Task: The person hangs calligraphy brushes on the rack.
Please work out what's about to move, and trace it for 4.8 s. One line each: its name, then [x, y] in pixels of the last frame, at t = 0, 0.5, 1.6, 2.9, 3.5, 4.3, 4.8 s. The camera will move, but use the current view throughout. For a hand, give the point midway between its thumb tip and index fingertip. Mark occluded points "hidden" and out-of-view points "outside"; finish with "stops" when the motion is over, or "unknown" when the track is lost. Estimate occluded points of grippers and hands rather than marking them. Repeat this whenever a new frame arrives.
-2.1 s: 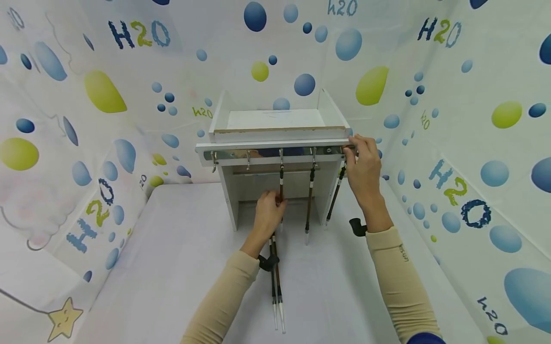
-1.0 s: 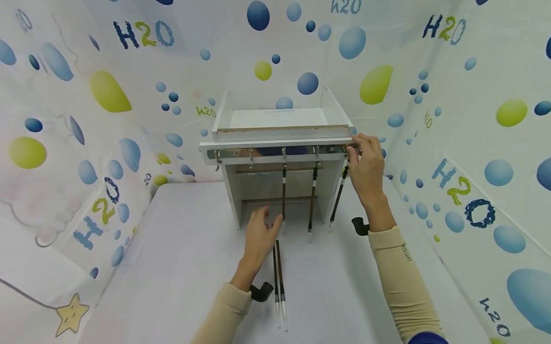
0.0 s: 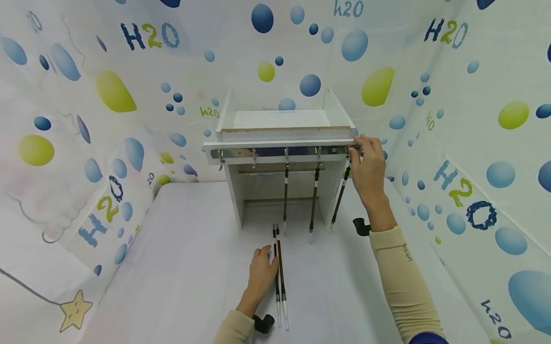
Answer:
dark brown calligraphy brush: [276, 274] [277, 274] [270, 268] [263, 249] [260, 236] [257, 227] [255, 227]
left hand: [267, 252] [269, 255] [266, 253] [257, 233] [253, 224] [250, 215] [249, 213]

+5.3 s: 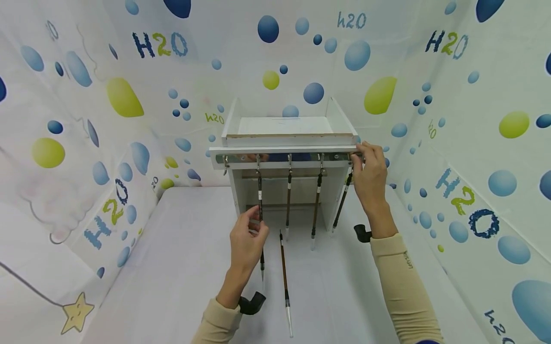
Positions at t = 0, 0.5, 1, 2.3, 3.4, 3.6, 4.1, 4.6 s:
dark brown calligraphy brush: [261, 228] [260, 229] [260, 227] [258, 214] [260, 203] stops

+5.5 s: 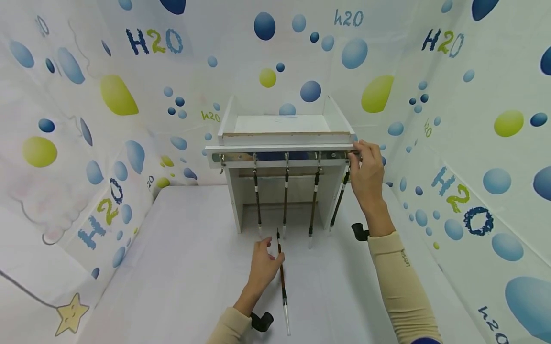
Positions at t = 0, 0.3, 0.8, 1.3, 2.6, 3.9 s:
reddish-brown calligraphy brush: [282, 279] [282, 279] [283, 279] [283, 279] [280, 275] [273, 257]
left hand: [271, 245] [274, 255] [275, 259] [276, 261] [273, 257] [267, 242]

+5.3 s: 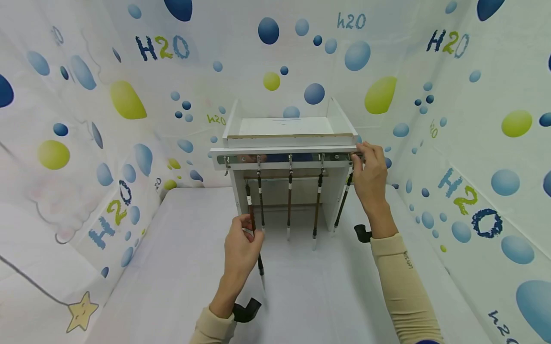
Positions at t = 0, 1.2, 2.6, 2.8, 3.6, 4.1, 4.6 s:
reddish-brown calligraphy brush: [256, 239] [239, 230] [235, 219] [234, 216] [234, 207] stops
left hand: [247, 223] [229, 217] [226, 213] [226, 212] [226, 207] [226, 205] [224, 201]

